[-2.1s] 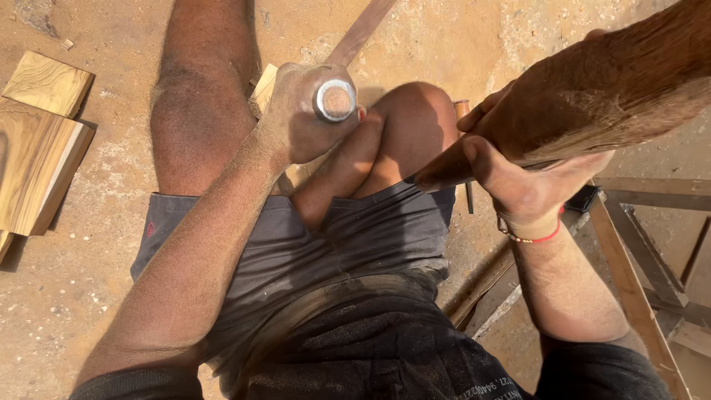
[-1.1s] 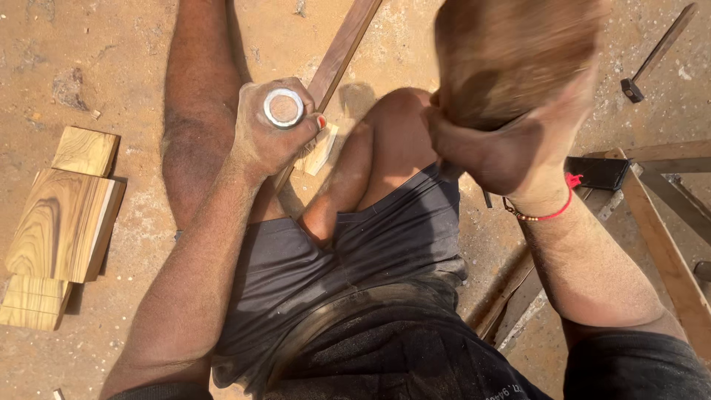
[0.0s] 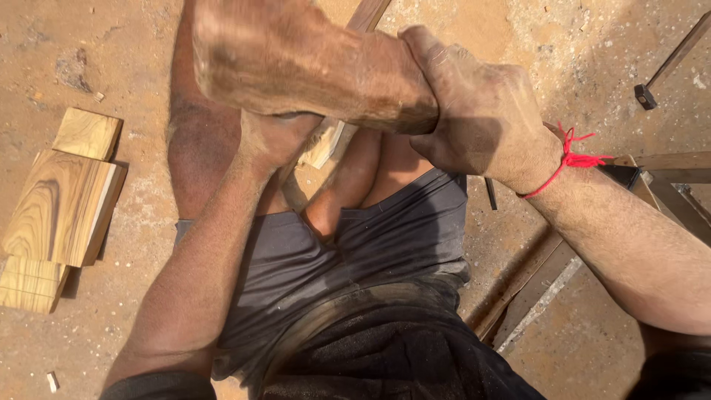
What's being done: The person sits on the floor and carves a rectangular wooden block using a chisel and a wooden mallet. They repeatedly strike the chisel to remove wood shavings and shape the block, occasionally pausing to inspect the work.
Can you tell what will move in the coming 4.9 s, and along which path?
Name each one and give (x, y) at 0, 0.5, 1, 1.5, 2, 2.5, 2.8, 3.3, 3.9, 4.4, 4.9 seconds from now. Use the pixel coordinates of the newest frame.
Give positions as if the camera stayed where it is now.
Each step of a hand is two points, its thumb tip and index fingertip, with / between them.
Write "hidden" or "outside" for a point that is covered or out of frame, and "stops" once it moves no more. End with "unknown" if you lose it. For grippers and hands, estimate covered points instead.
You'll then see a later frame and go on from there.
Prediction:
wide chisel with metal-ringed handle: hidden hidden (280, 93) (378, 156) (379, 153) (379, 148) (385, 137) (342, 86) (311, 95) (284, 102) (346, 70)
wooden mallet: (328, 72) (326, 87) (551, 56) (494, 102) (489, 105) (491, 107) (502, 102) (415, 46) (386, 51) (501, 51) (531, 62)
left hand: (325, 103)/(320, 92) (325, 101)/(321, 98) (342, 93)/(326, 100) (436, 175)/(409, 169) (432, 165)/(416, 157) (434, 167)/(426, 140) (443, 155)/(427, 127) (380, 80)/(367, 58) (364, 79)/(352, 58) (334, 94)/(319, 110) (372, 88)/(358, 80)
right hand: (411, 132)/(411, 35) (404, 135)/(416, 38) (478, 125)/(528, 48) (453, 175)/(473, 139) (449, 174)/(472, 144) (452, 178)/(472, 145) (459, 177)/(488, 134) (462, 109)/outside (456, 123)/(482, 6) (472, 129)/(571, 9) (469, 116)/(524, 8)

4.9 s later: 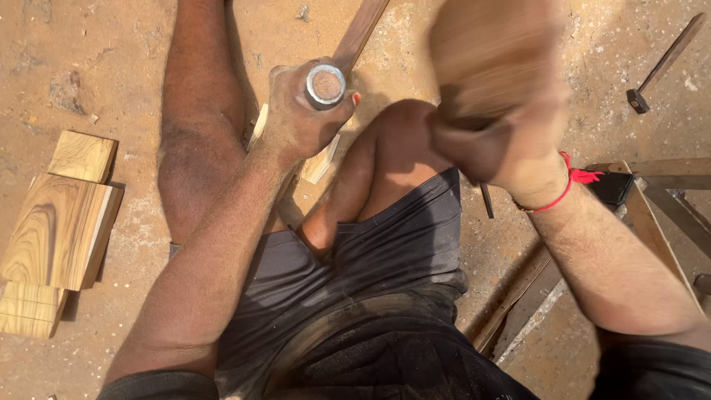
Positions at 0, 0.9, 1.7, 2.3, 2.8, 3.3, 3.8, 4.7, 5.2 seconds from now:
wide chisel with metal-ringed handle: (323, 88) (269, 98) (327, 104) (370, 140) hidden hidden hidden (334, 90) (322, 98)
wooden mallet: (489, 72) (399, 90) (448, 83) (436, 116) (373, 91) (375, 96) (360, 94) (541, 104) (536, 84)
left hand: (350, 103)/(336, 96) (324, 107)/(312, 109) (365, 105)/(336, 111) (389, 130)/(383, 120) (356, 109)/(347, 82) (363, 110)/(354, 93) (345, 94)/(343, 89) (355, 104)/(346, 94) (350, 108)/(335, 104)
right hand: (440, 126)/(475, 23) (417, 165)/(449, 73) (438, 163)/(492, 76) (457, 183)/(504, 108) (430, 139)/(447, 59) (428, 142)/(441, 64) (420, 141)/(425, 53) (447, 122)/(507, 72) (444, 142)/(489, 46)

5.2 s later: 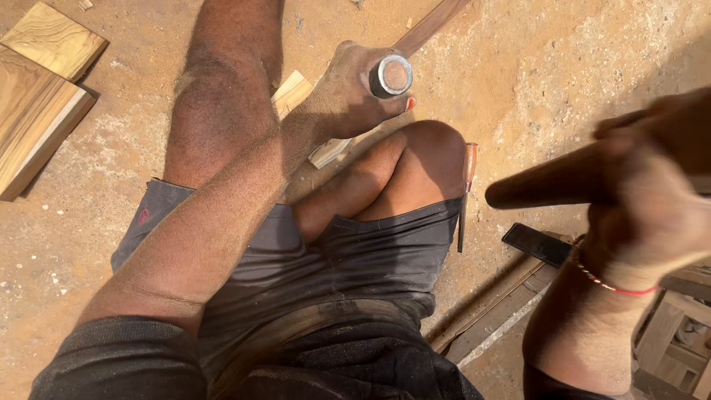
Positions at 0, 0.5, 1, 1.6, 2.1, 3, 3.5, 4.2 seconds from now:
wide chisel with metal-ringed handle: (389, 78) (391, 77) (390, 87) (407, 102) (408, 99) (410, 92) (406, 87) (438, 92)
wooden mallet: (633, 156) (632, 145) (601, 99) (484, 102) (453, 108) (506, 153) (447, 122) (457, 104)
left hand: (414, 101)/(399, 90) (412, 100)/(398, 87) (406, 108)/(399, 96) (418, 118)/(419, 96) (416, 123)/(421, 94) (436, 115)/(410, 103) (446, 116)/(415, 104) (472, 130)/(453, 108)
right hand: (502, 171)/(615, 104) (502, 164)/(609, 99) (497, 161)/(582, 82) (459, 192)/(525, 123) (464, 189)/(517, 126) (489, 180)/(536, 138) (459, 184)/(477, 152) (500, 146)/(519, 123)

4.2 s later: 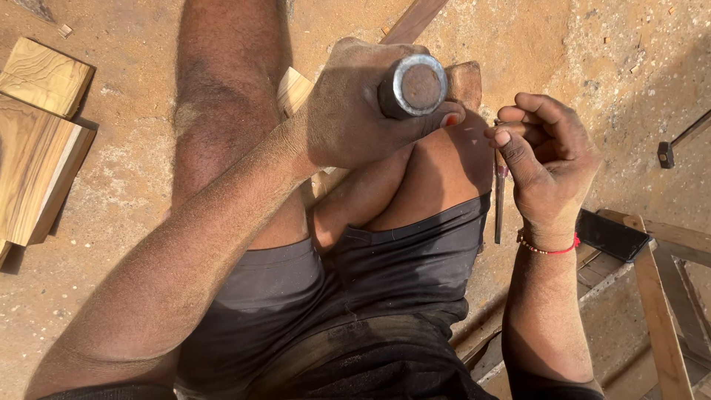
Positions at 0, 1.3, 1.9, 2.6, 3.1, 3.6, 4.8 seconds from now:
wide chisel with metal-ringed handle: (411, 88) (397, 102) (396, 97) (395, 92) hidden hidden (372, 114)
left hand: (455, 126)/(431, 103) (416, 123)/(411, 104) (410, 115)/(409, 98) (399, 119)/(399, 106) (401, 115)/(403, 101) (392, 131)/(396, 117) (388, 113)/(394, 105)
right hand: (501, 132)/(522, 103) (336, 102)/(342, 93) (301, 99)/(314, 100) (266, 93)/(274, 84) (272, 80)/(282, 80) (253, 81)/(272, 80) (268, 82)/(288, 83)

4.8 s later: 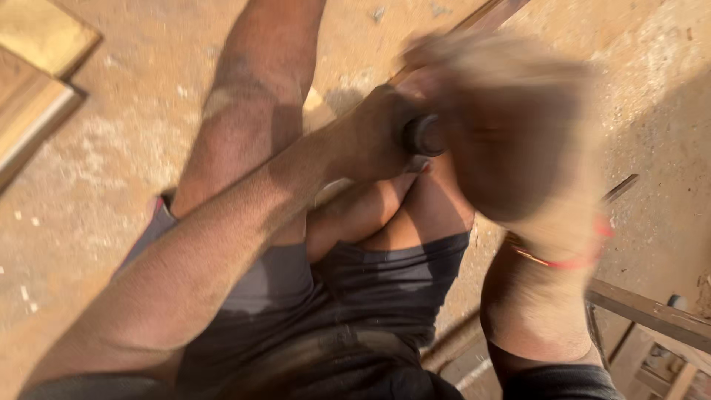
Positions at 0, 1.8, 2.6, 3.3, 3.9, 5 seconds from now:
wide chisel with metal-ringed handle: (421, 134) (445, 134) (463, 135) (418, 125) (428, 130) (418, 141)
left hand: (438, 137)/(442, 131) (451, 142)/(441, 137) (482, 169)/(469, 142) (465, 162)/(455, 126) (463, 163)/(458, 118) (456, 173)/(445, 146)
right hand: (353, 85)/(363, 90) (483, 83)/(449, 67) (557, 111)/(527, 97) (426, 114)/(433, 107) (455, 78)/(439, 72) (364, 117)/(366, 94)

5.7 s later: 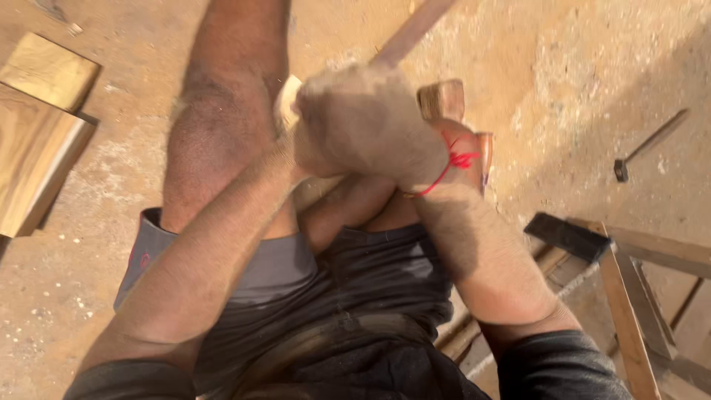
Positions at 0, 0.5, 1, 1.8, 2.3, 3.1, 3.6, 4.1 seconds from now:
wide chisel with metal-ringed handle: hidden hidden (370, 119) (387, 121) (388, 126) (391, 133) hidden hidden
left hand: (424, 145)/(413, 121) (421, 148)/(411, 126) (390, 136)/(385, 128) (402, 139)/(392, 127) (408, 146)/(395, 133) (421, 152)/(401, 136) (416, 153)/(402, 135) (399, 152)/(389, 132)
right hand: (297, 104)/(312, 108) (358, 109)/(357, 80) (338, 127)/(342, 117) (361, 123)/(350, 122) (303, 94)/(343, 111) (378, 78)/(364, 77) (330, 66)/(331, 70) (330, 124)/(333, 117)

